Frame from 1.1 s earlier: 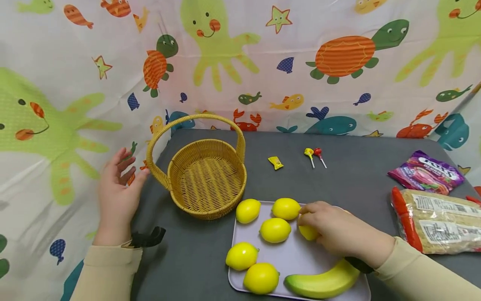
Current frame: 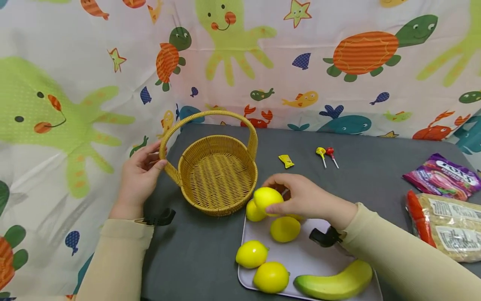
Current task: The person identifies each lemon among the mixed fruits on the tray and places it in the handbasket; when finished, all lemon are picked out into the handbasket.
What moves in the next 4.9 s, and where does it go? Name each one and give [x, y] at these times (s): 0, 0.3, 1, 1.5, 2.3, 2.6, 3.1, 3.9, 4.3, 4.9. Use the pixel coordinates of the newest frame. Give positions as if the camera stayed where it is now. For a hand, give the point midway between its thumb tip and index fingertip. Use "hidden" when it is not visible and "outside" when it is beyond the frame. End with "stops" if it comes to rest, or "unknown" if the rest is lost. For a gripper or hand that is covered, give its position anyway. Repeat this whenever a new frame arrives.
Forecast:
yellow lemon: [268, 200] [230, 182] [213, 199] [208, 198] stops
yellow lemon: [285, 229] [285, 229] [285, 229] [285, 229] [285, 229] [285, 234] [281, 233] [232, 184] [229, 190] [227, 197]
right hand: [266, 199] [231, 179] [218, 199] [232, 179] [279, 224] [280, 234] [276, 237] [226, 187] [224, 193] [229, 190]

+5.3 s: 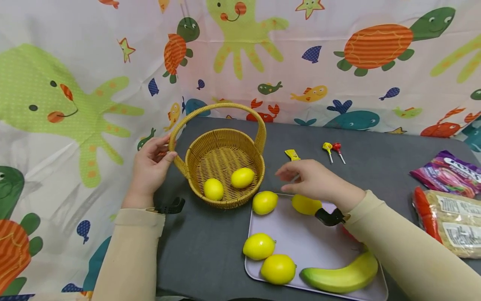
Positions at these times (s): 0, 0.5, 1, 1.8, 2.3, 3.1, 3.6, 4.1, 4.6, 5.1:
yellow lemon: [307, 203] [305, 203] [303, 202] [242, 176] [227, 188] [235, 181] stops
yellow lemon: [265, 202] [265, 202] [265, 202] [265, 202] [265, 202] [265, 202] [265, 202] [265, 205] [267, 205] [246, 184]
right hand: [279, 184] [302, 201] [299, 200] [241, 172] [226, 187] [246, 176] [269, 184] [264, 201] [266, 200] [246, 179]

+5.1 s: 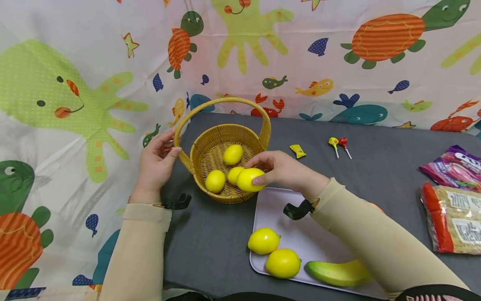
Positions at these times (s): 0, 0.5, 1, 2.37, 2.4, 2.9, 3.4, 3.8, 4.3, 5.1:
yellow lemon: [251, 180] [233, 184] [231, 187] [219, 184] stops
yellow lemon: [264, 241] [264, 241] [264, 241] [263, 241] [263, 241] [262, 231] [250, 170] [246, 175] [242, 182] [245, 187]
right hand: [250, 174] [230, 182] [228, 185] [259, 238] [259, 238] [258, 227] [250, 167] [244, 174] [239, 182] [264, 218]

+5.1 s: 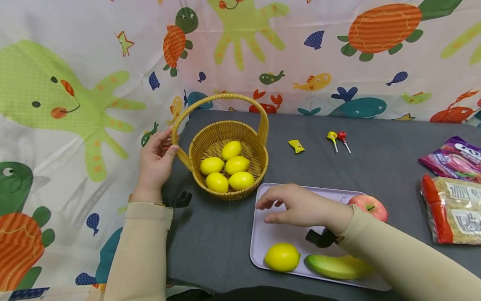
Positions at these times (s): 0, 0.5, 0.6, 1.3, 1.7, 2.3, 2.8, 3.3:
yellow lemon: [282, 257] [280, 257] [280, 257] [271, 215] [256, 160] [243, 162] [245, 162] [244, 173]
right hand: [262, 214] [279, 256] [279, 258] [270, 212] [256, 158] [242, 162] [244, 164] [242, 171]

